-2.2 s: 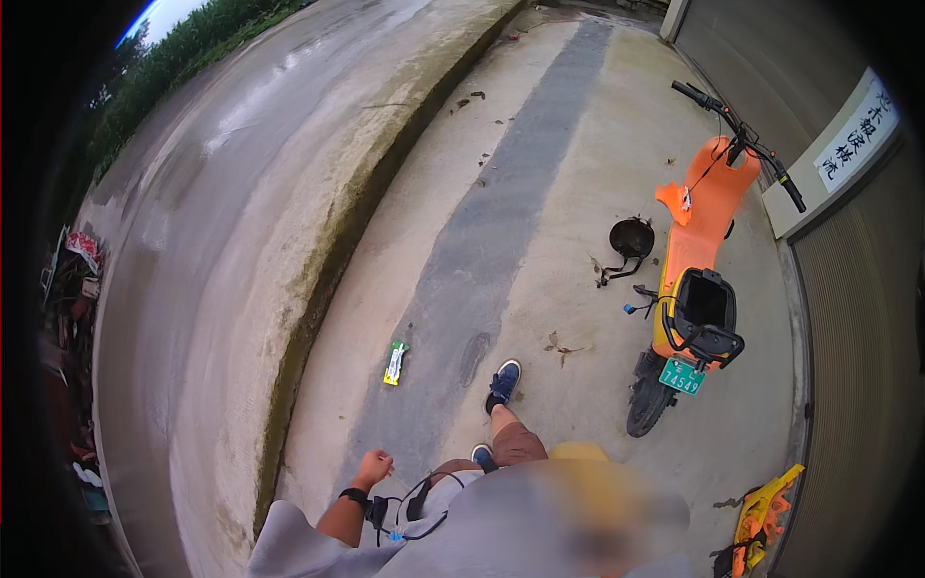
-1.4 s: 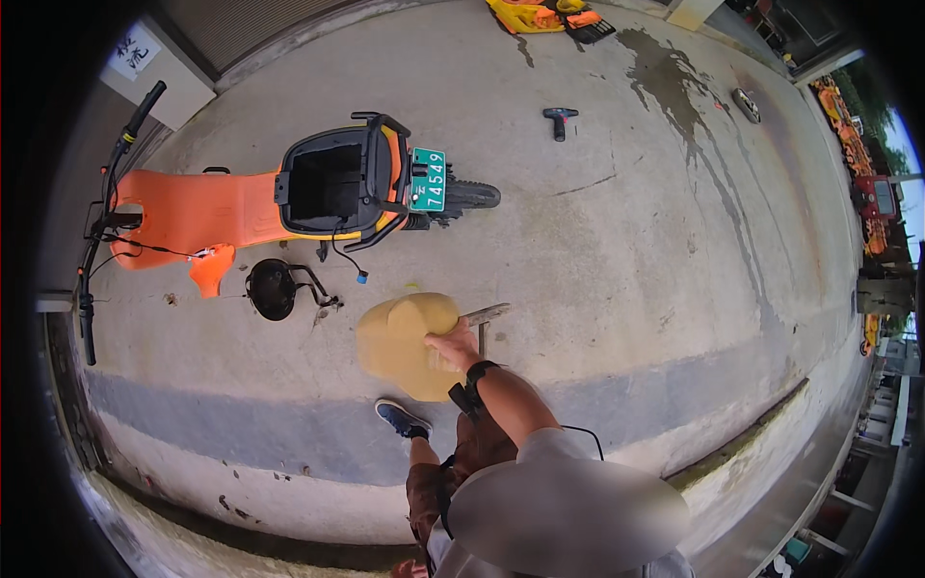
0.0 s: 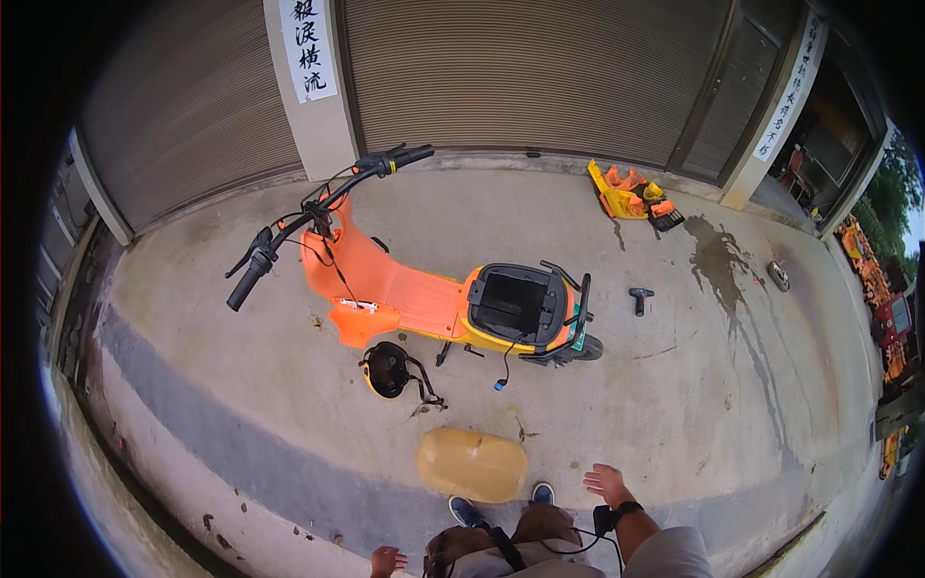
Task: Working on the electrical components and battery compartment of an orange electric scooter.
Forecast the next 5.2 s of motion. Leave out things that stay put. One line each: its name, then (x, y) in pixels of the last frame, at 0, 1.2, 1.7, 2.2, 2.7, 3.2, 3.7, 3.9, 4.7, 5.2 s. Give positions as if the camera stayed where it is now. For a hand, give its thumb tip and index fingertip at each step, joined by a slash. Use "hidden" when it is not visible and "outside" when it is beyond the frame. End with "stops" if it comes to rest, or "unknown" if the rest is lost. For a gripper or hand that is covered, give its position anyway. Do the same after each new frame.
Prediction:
left hand: (392, 548)/(393, 547) (602, 256)/(599, 257) (651, 210)/(652, 213) (590, 207)/(596, 211) (654, 227)/(655, 231) (705, 157)/(701, 160) (733, 137)/(729, 136) (735, 122)/(730, 122) (712, 116)/(709, 115) (704, 121)/(701, 119)
right hand: (592, 468)/(589, 467) (710, 406)/(702, 409) (653, 285)/(645, 305) (633, 263)/(633, 280) (690, 261)/(681, 281) (751, 268)/(745, 269) (707, 229)/(711, 236) (683, 184)/(680, 177) (706, 222)/(710, 231) (712, 224)/(703, 223)

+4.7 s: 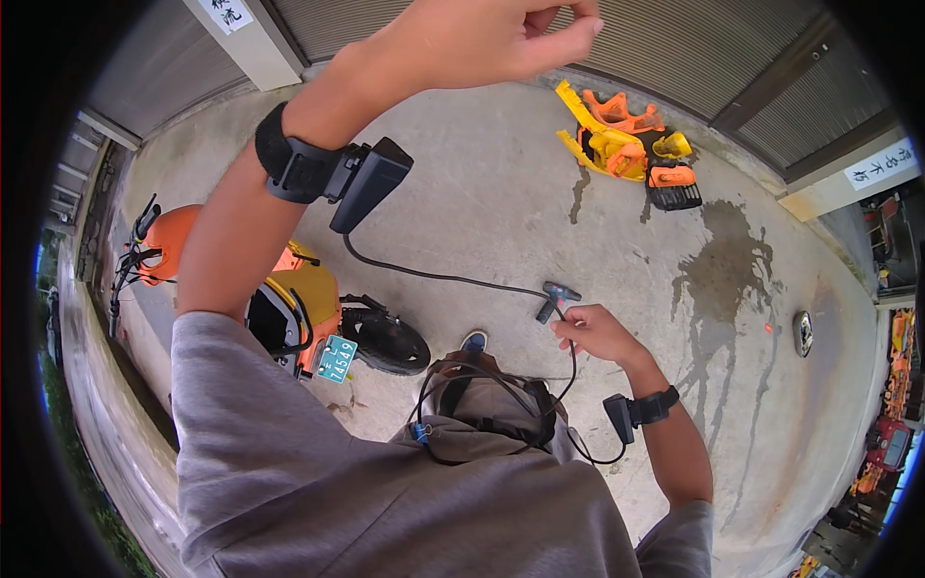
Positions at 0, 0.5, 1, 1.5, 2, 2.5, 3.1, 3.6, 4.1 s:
left hand: (581, 30)/(570, 24) (546, 51)/(539, 44) (459, 383)/(456, 374) (420, 436)/(425, 432) (423, 373)/(439, 370) (409, 398)/(417, 395) (473, 240)/(474, 252) (520, 266)/(503, 266) (492, 89)/(483, 97)
right hand: (551, 322)/(560, 339) (529, 351)/(519, 334) (470, 454)/(473, 440) (478, 435)/(475, 428) (479, 353)/(477, 345) (464, 400)/(460, 391) (511, 280)/(513, 270) (504, 275)/(513, 249) (544, 334)/(540, 316)

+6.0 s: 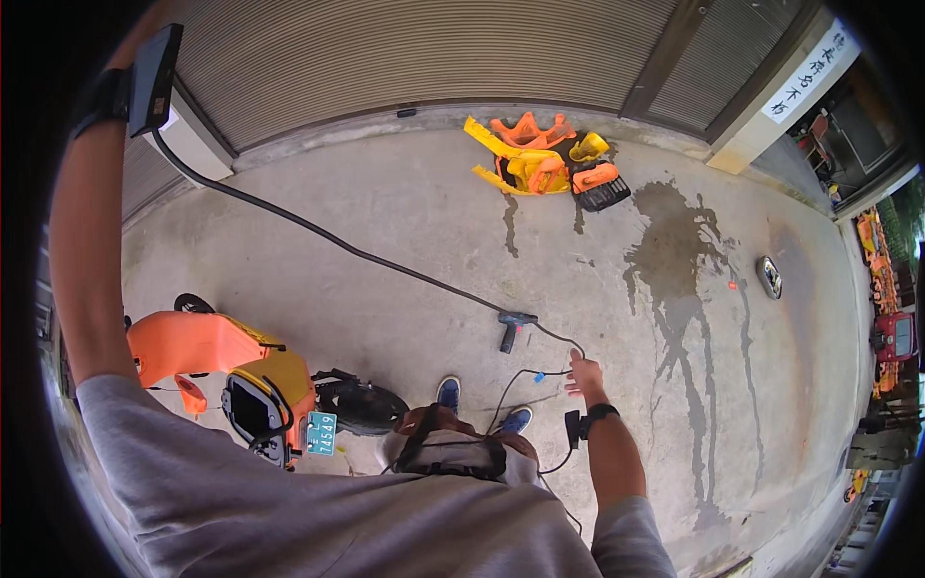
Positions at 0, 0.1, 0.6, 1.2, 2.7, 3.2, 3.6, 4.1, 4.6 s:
right hand: (572, 350)/(568, 366) (554, 349)/(541, 367) (436, 261)/(393, 273) (426, 302)/(389, 325) (359, 398)/(362, 400) (368, 384)/(368, 389) (373, 386)/(374, 392) (359, 445)/(360, 448) (354, 476)/(357, 477)

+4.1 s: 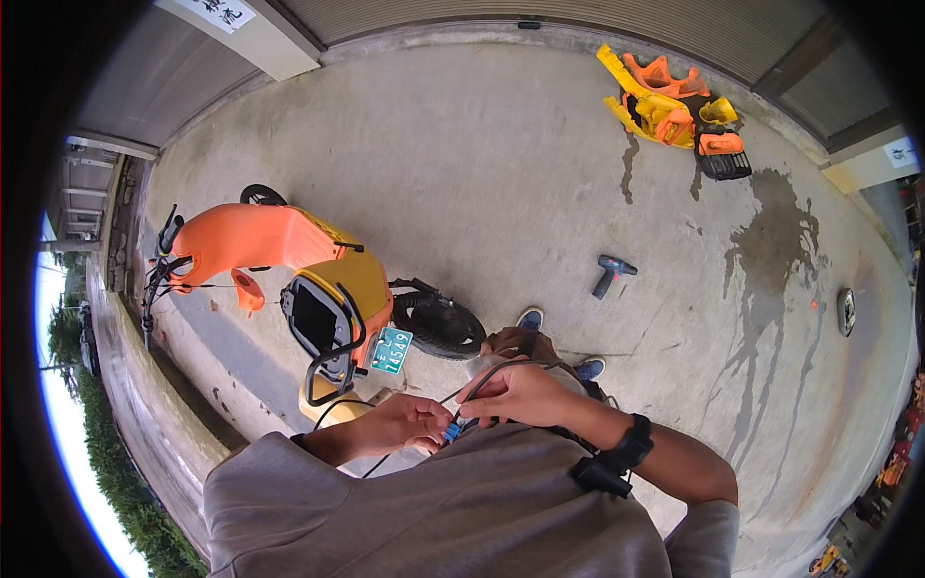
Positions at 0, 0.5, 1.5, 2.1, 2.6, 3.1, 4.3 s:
left hand: (440, 421)/(450, 425) (420, 415)/(417, 427) (402, 100)/(401, 111) unknown
right hand: (466, 409)/(461, 407) (442, 433)/(443, 431) (564, 290)/(556, 295) (487, 271)/(497, 256) (605, 311)/(603, 303) (633, 485)/(629, 483) (795, 325)/(799, 328)

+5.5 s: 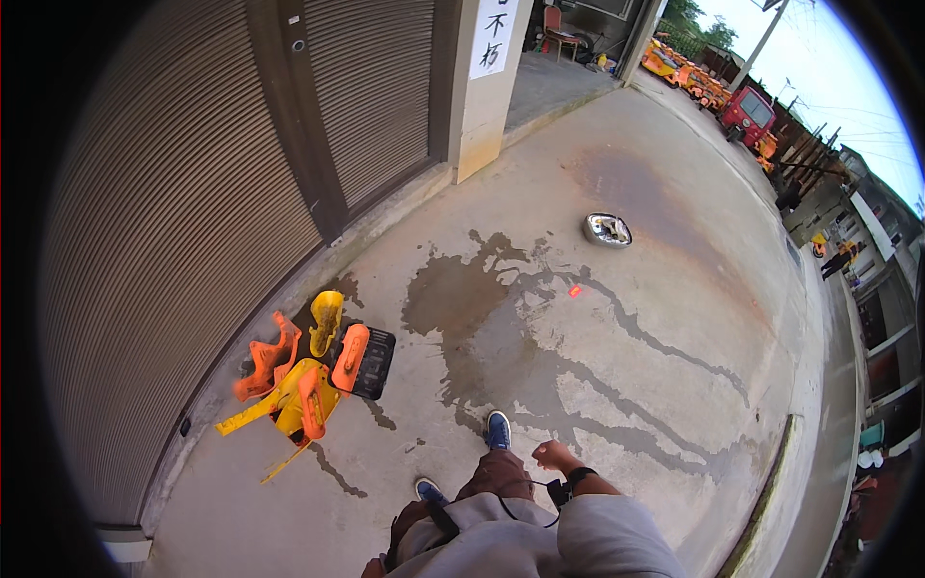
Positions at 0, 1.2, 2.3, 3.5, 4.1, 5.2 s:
scooter seat pan holding tools: (607, 230) (607, 230) (607, 230) (604, 254) (608, 245) (518, 226)
grey-white work glove: hidden (637, 203) (616, 211) hidden hidden (626, 332)
left hand: (387, 558)/(381, 561) (566, 255)/(565, 259) (632, 254)/(634, 256) unknown
right hand: (533, 454)/(536, 459) (660, 306)/(657, 312) (620, 232)/(620, 229) (624, 259)/(619, 262) (633, 249)/(627, 250) (550, 187)/(542, 192)

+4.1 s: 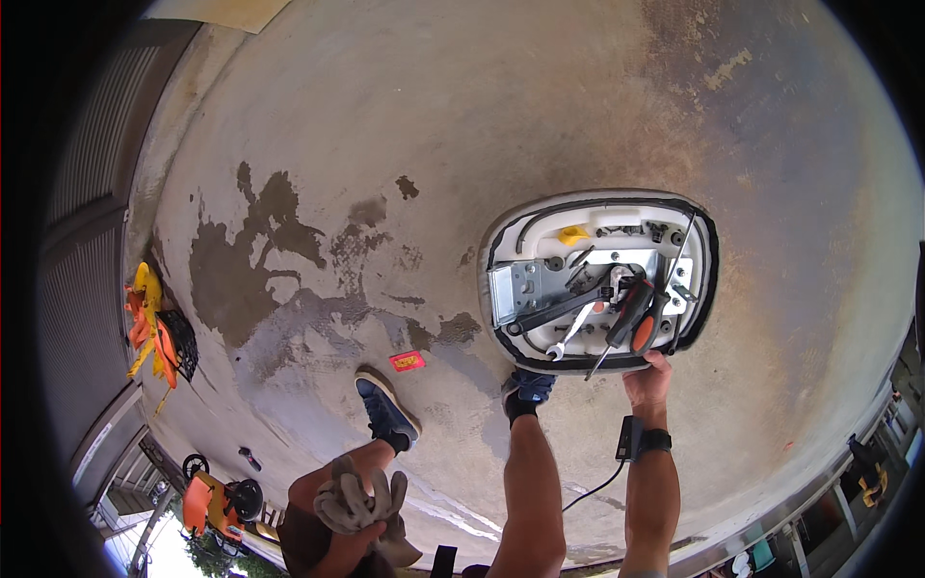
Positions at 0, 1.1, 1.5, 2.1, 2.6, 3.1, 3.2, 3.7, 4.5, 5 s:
scooter seat pan holding tools: (598, 282) (139, 402) (187, 483) (247, 516) (283, 527) (299, 514) (302, 509) (307, 493) stops
grey-white work glove: hidden hidden hidden hidden hidden hidden hidden hidden outside (273, 569)
right hand: (645, 355)/(643, 328) (99, 431)/(105, 410) (155, 490)/(161, 484) (229, 528)/(234, 522) (268, 534)/(272, 534) (288, 521)/(291, 518) (291, 516)/(294, 512) (297, 501)/(300, 495) outside (274, 570)/(275, 568)

